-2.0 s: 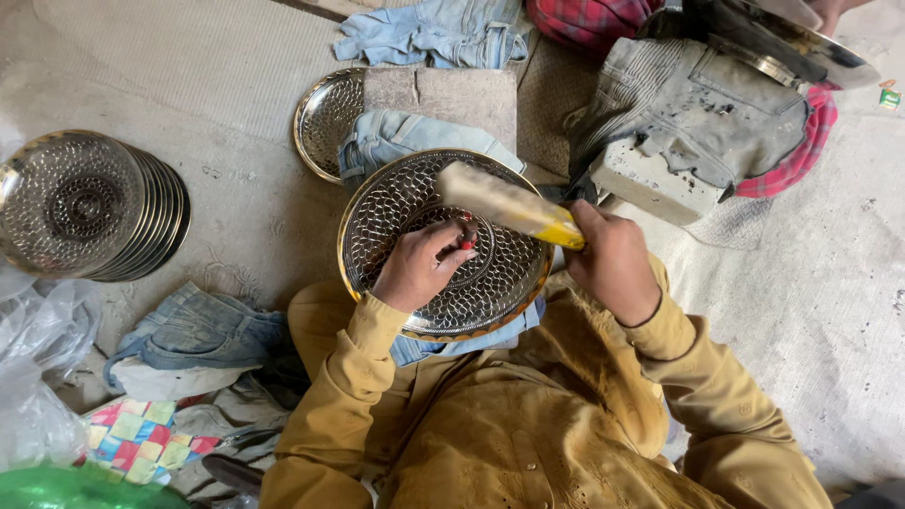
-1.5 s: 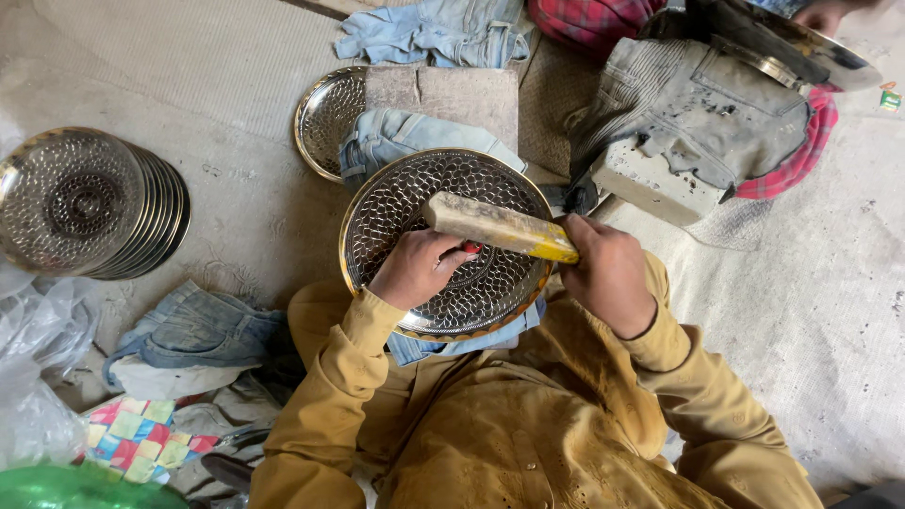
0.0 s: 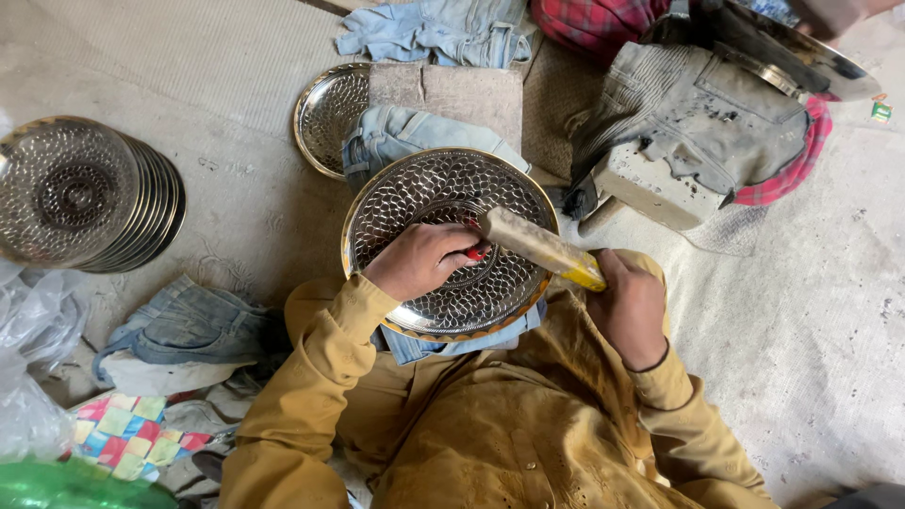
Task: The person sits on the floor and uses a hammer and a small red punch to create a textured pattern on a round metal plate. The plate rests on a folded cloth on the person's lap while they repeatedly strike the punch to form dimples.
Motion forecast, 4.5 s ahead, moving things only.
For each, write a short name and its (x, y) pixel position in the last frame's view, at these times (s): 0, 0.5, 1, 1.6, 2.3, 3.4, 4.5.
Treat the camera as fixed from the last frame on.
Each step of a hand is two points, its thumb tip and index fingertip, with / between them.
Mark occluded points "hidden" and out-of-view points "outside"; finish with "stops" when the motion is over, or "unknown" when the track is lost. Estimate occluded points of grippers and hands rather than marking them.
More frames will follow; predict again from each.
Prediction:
wooden mallet with yellow tape: (547, 250) (560, 252) (565, 254) (551, 258) (551, 256) (496, 164) (504, 215)
small red punch: (475, 253) (473, 254) (473, 255) (471, 253) (473, 251) (404, 267) (473, 233)
left hand: (477, 261)/(478, 248) (474, 260)/(477, 244) (474, 261)/(480, 245) (473, 261)/(476, 246) (473, 261)/(479, 244) (420, 274)/(407, 258) (480, 244)/(470, 231)
right hand: (588, 279)/(593, 267) (582, 283)/(590, 270) (584, 284)/(590, 275) (587, 288)/(594, 284) (584, 284)/(586, 269) (531, 168)/(528, 156) (555, 268)/(559, 222)

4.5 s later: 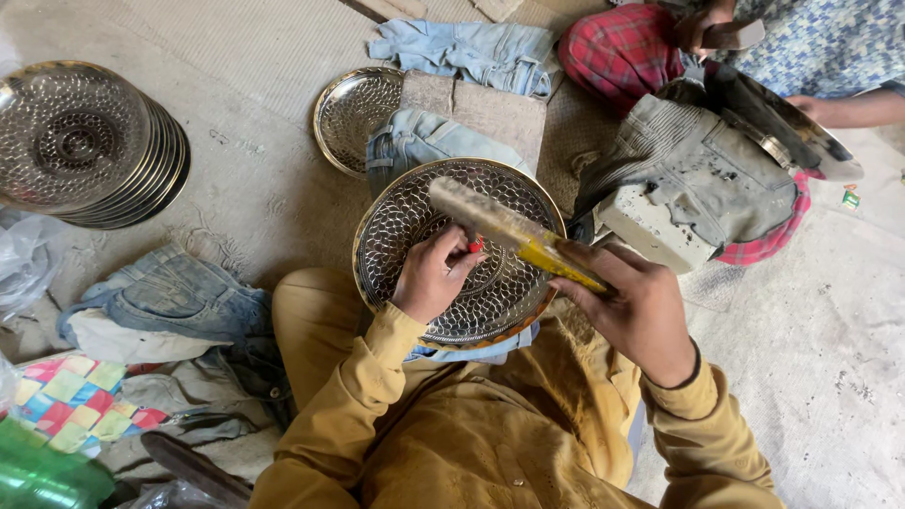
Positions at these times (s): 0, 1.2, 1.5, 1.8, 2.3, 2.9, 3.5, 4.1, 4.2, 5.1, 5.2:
wooden mallet with yellow tape: (515, 230) (526, 233) (534, 233) (536, 240) (532, 245) (539, 253) (551, 256) (569, 262) (552, 262) (549, 271) (567, 271)
small red punch: (475, 246) (483, 253) (486, 254) (487, 257) (486, 257) (489, 261) (493, 266) stops
left hand: (481, 258)/(473, 243) (483, 262)/(485, 243) (487, 265)/(486, 251) (487, 268)/(486, 253) (487, 269)/(488, 249) (487, 268)/(496, 248) (489, 278)/(501, 259) (493, 281)/(509, 265) (492, 281)/(504, 267) (487, 287)/(506, 274) (487, 288)/(507, 274)
right hand: (556, 289)/(566, 245) (562, 292)/(579, 260) (564, 294)/(582, 261) (568, 297)/(588, 266) (560, 300)/(578, 267) (574, 308)/(588, 278) (575, 313)/(586, 286) (586, 314)/(596, 288) (572, 322)/(583, 297) (565, 326)/(575, 301) (576, 326)/(584, 299)

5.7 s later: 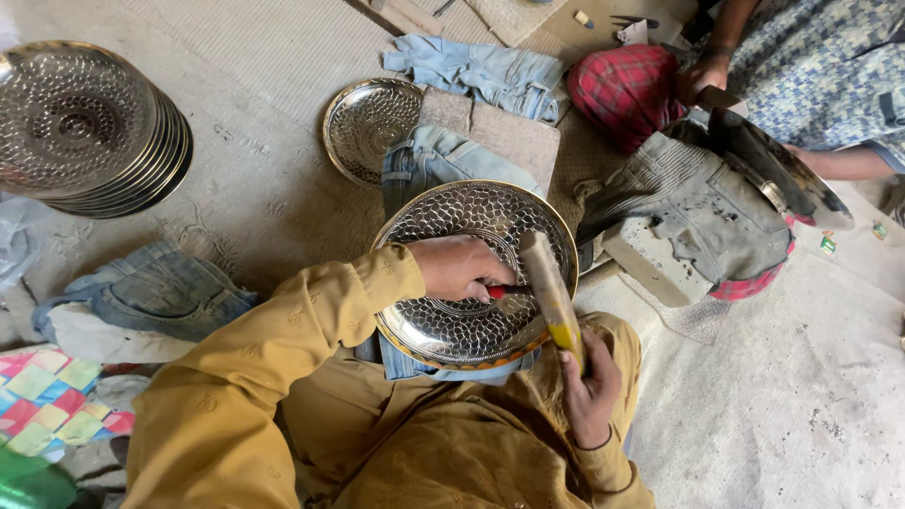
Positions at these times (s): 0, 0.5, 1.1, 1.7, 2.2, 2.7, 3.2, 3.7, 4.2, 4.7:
wooden mallet with yellow tape: (552, 294) (561, 302) (554, 305) (565, 314) (564, 283) (523, 156) (529, 237) (512, 256) (509, 268) (514, 274)
small red punch: (498, 291) (498, 295) (497, 294) (496, 295) (404, 282) (431, 276) (464, 270) (463, 273) stops
left hand: (487, 304)/(502, 298) (487, 304)/(506, 299) (486, 305)/(513, 303) (488, 303)/(512, 301) (416, 291)/(408, 275) (446, 292)/(439, 275) (467, 282)/(472, 256) (463, 284)/(463, 270) stops
right hand: (562, 353)/(574, 331) (559, 357)/(568, 338) (558, 359)/(566, 342) (563, 360)/(572, 338) (545, 334)/(566, 315) (515, 231)/(550, 211) (563, 290)/(574, 262) (567, 305)/(569, 278) (566, 317)/(566, 286) (564, 319)/(567, 298)

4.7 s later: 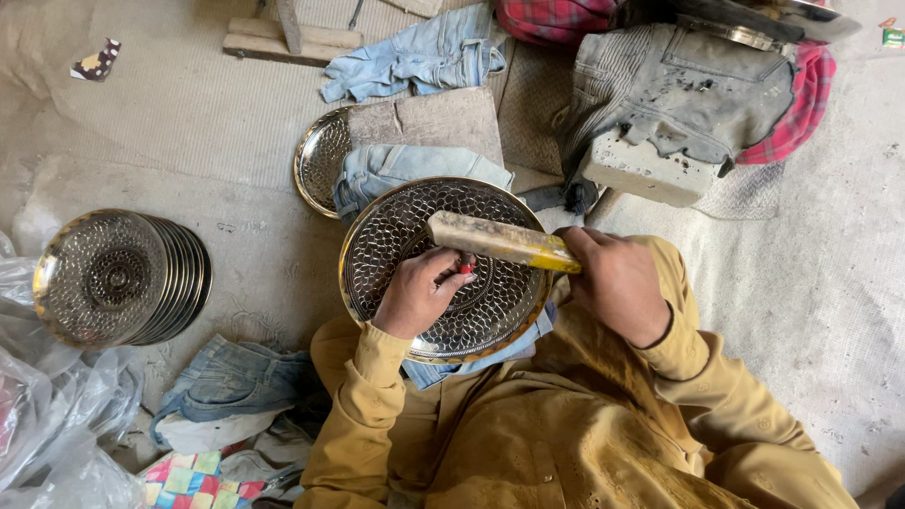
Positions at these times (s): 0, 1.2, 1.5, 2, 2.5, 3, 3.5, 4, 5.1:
wooden mallet with yellow tape: (508, 245) (522, 254) (538, 253) (627, 243) (602, 196) (553, 219) (549, 239) (541, 239) (545, 221)
small red punch: (467, 267) (468, 274) (471, 274) (380, 272) (378, 276) (477, 237) stops
left hand: (469, 277)/(467, 263) (468, 281)/(472, 266) (470, 280)/(474, 263) (394, 275)/(386, 260) (398, 283)/(377, 266) (476, 250)/(491, 214) (482, 256)/(494, 227) (482, 257)/(490, 228) (474, 253)/(490, 224)
right hand: (575, 267)/(568, 247) (584, 278)/(579, 255) (587, 288)/(587, 269) (599, 284)/(610, 267) (589, 278)/(611, 232) (568, 286)/(574, 255) (569, 298)/(580, 262) (568, 295)/(584, 257) (565, 282)/(576, 244)

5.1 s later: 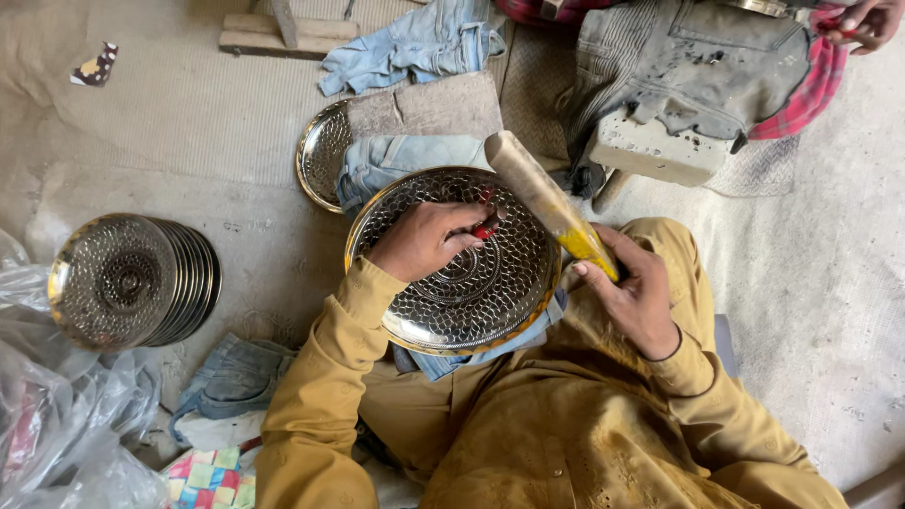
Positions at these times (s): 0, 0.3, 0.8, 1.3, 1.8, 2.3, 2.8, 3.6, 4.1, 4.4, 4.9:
wooden mallet with yellow tape: (552, 206) (538, 211) (557, 192) (529, 205) (546, 179) (523, 192) (523, 192) (521, 190) (520, 190) (524, 169) (524, 173)
left hand: (480, 242)/(496, 212) (483, 240)/(489, 210) (482, 240)/(486, 211) (480, 239)/(479, 219) (476, 236)/(482, 203) (475, 234)/(480, 214) (475, 234)/(476, 211) (476, 231)/(474, 204) stops
right hand: (575, 268)/(584, 229) (572, 267)/(582, 224) (577, 255)/(588, 214) (571, 254)/(582, 208) (570, 245)/(587, 198) (568, 246)/(577, 197) (572, 236)/(581, 189) (566, 236)/(575, 189) (569, 228)/(577, 180) stops

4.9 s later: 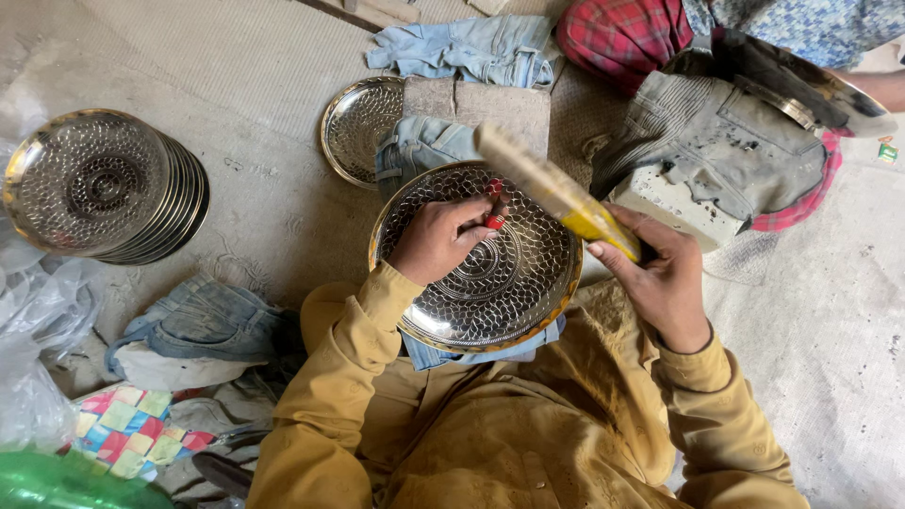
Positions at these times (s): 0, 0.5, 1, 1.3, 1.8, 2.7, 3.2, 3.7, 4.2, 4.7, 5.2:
wooden mallet with yellow tape: (559, 194) (549, 200) (542, 200) (552, 186) (534, 194) (532, 183) (526, 183) (520, 186) (517, 193) (509, 196) (508, 196)
small red punch: (493, 222) (493, 220) (490, 217) (491, 217) (487, 217) (485, 218) (482, 217) (479, 218) stops
left hand: (495, 234)/(502, 209) (493, 233)/(496, 209) (491, 229)/(493, 208) (490, 230)/(493, 203) (489, 228)/(491, 210) (486, 228)/(489, 204) (484, 229)/(486, 205) (481, 228)/(481, 206) (479, 228)/(480, 208) stops
right hand: (588, 253)/(603, 209) (585, 251)/(601, 207) (589, 244)/(605, 204) (587, 242)/(601, 206) (581, 242)/(594, 207) (578, 237)/(594, 203) (573, 236)/(584, 204) (568, 238)/(581, 208) (564, 240)/(579, 209) stops

